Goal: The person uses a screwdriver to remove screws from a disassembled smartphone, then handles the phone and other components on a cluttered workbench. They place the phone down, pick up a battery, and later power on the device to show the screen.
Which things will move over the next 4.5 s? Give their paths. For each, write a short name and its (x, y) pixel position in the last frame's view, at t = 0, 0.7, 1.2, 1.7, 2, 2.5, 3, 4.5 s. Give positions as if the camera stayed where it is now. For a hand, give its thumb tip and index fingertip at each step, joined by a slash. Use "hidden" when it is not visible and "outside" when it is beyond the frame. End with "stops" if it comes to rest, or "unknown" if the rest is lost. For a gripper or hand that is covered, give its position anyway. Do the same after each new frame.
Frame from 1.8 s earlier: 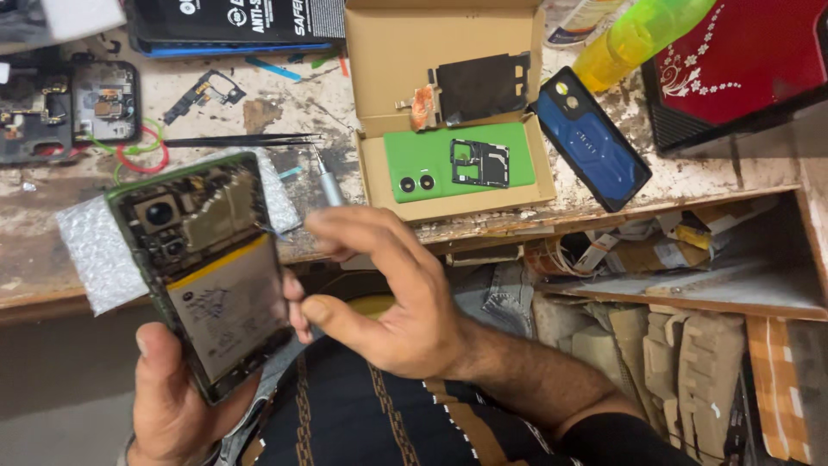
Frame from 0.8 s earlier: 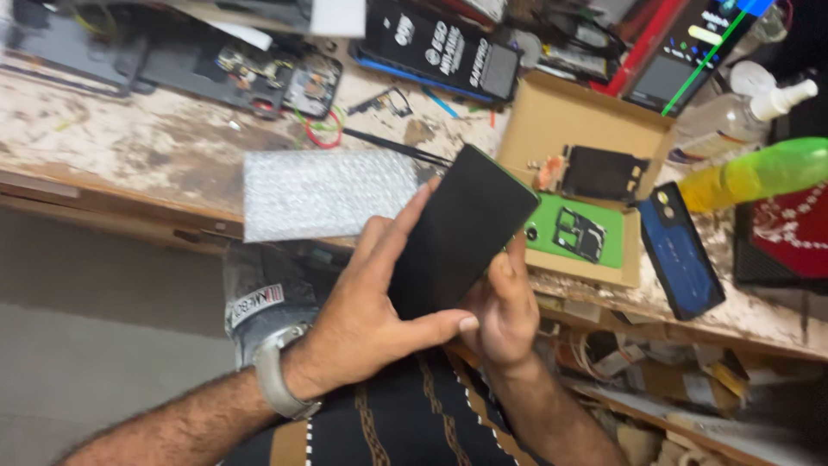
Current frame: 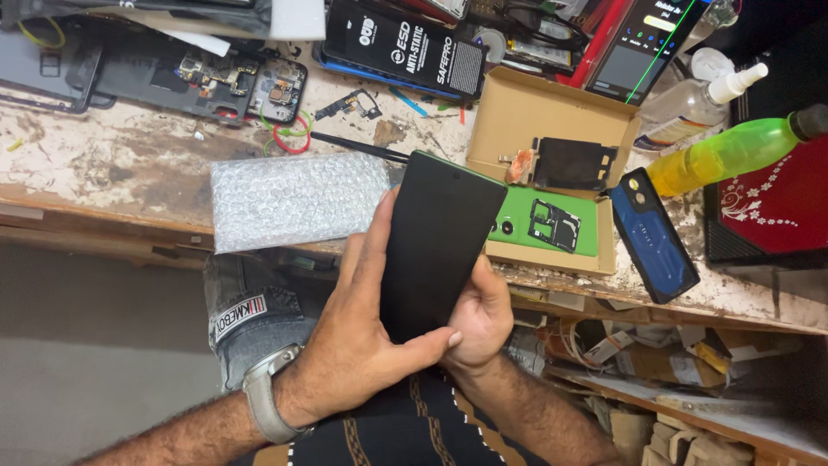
green-framed smartphone with its back removed: (437, 246) (410, 251) (318, 252) (332, 244) (419, 233) (433, 233) (432, 236) (17, 137)
left hand: (450, 337)/(380, 192) (432, 356)/(369, 206) (370, 350)/(389, 251) (402, 350)/(389, 218) (439, 332)/(365, 177) (433, 348)/(362, 171) (436, 346)/(365, 174) outside/(85, 94)
right hand: (484, 258)/(439, 220) (442, 276)/(426, 208) (318, 330)/(312, 227) (344, 318)/(345, 218) (447, 274)/(448, 196) (467, 263)/(466, 189) (473, 263)/(459, 192) (613, 272)/(627, 253)

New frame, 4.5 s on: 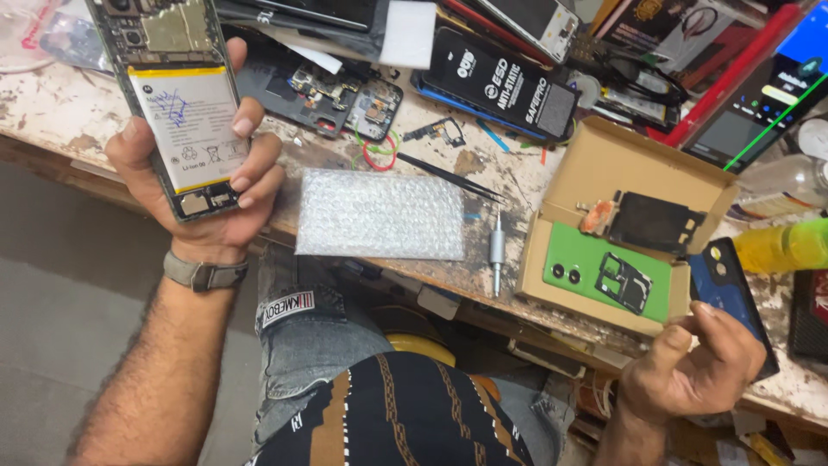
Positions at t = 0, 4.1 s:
green-framed smartphone with its back removed: (175, 97) (383, 210)
left hand: (115, 128)/(232, 69) (113, 65)/(112, 48)

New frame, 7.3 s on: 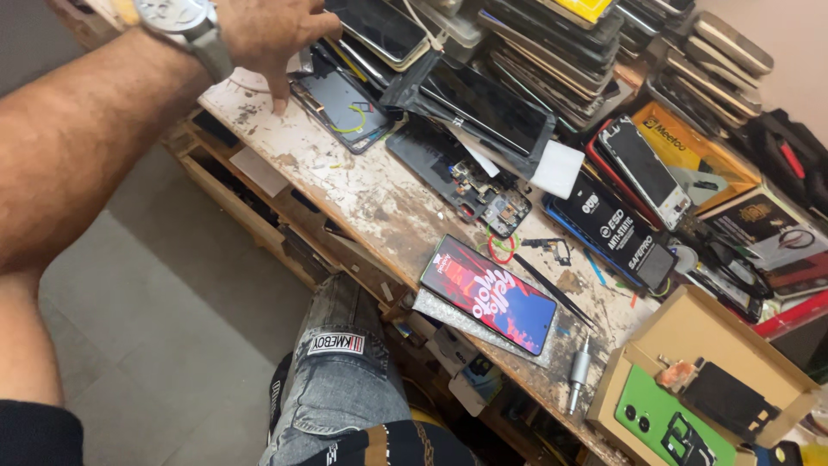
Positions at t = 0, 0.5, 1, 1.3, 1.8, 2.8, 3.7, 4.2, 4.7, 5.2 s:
bunch of black plastic pouches and white foam sleeves: (481, 127) (494, 136) (511, 127) (520, 110) (527, 107) (514, 129) (507, 132) (506, 132) (523, 114) (523, 114)
glossy black phone screen: (485, 102) (498, 111) (516, 107) hidden hidden (518, 106) (509, 102) (505, 104) hidden hidden
left hand: (284, 104)/(327, 26) (432, 136)/(470, 83) (472, 114)/(494, 92) (479, 87)/(504, 67) (492, 76)/(493, 72) (451, 81)/(500, 87) (474, 112)/(496, 92) (485, 88)/(505, 80) outside (559, 36)/(561, 2)

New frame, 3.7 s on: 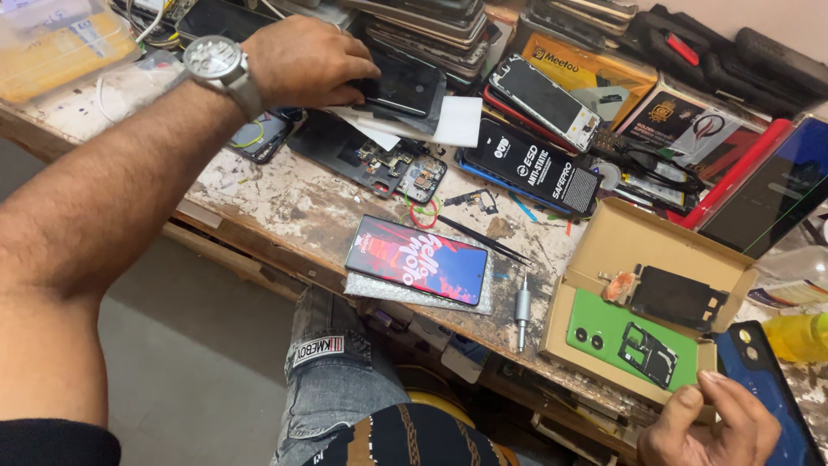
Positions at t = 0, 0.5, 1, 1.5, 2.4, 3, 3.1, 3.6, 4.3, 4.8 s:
bunch of black plastic pouches and white foam sleeves: (395, 110) (390, 110) (387, 89) (387, 89) (373, 59) (396, 126) (398, 98) (401, 113) (338, 10) (611, 374)
left hand: (358, 102)/(373, 76) (357, 76)/(373, 63) outside (405, 5)/outside (326, 55)/(337, 38) (362, 136)/(383, 116) (364, 99)/(378, 85) (362, 132)/(381, 98) (310, 31)/outside (527, 422)/(530, 362)
right hand: (692, 393)/(700, 391) (693, 392)/(706, 390) (691, 392)/(699, 394) (703, 399)/(708, 393) (696, 398)/(704, 392) (699, 416)/(713, 414) (694, 417)/(711, 416) (686, 422)/(704, 420) (660, 416)/(677, 415) (574, 384)/(621, 334)

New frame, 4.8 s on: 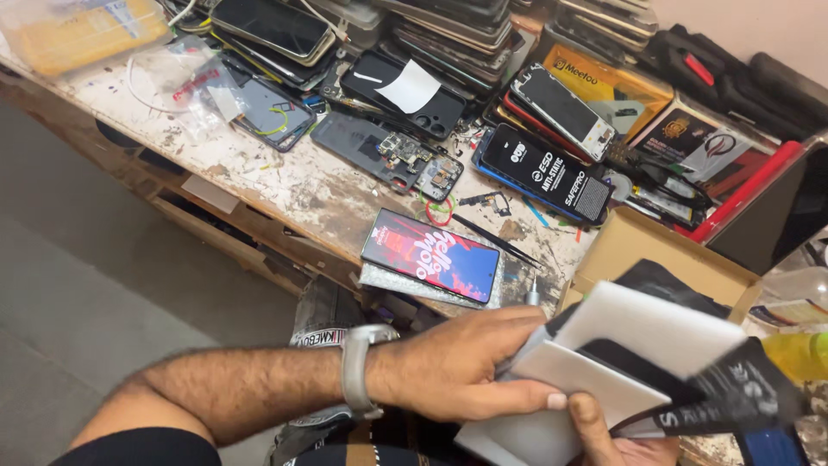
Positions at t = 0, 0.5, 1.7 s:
bunch of black plastic pouches and white foam sleeves: (621, 375) (656, 393) (649, 400)
left hand: (541, 414)/(544, 359) (381, 108)/(384, 106) (421, 121)/(401, 94)
right hand: (583, 386)/(629, 341) (633, 410)/(635, 381) (624, 418)/(637, 386)

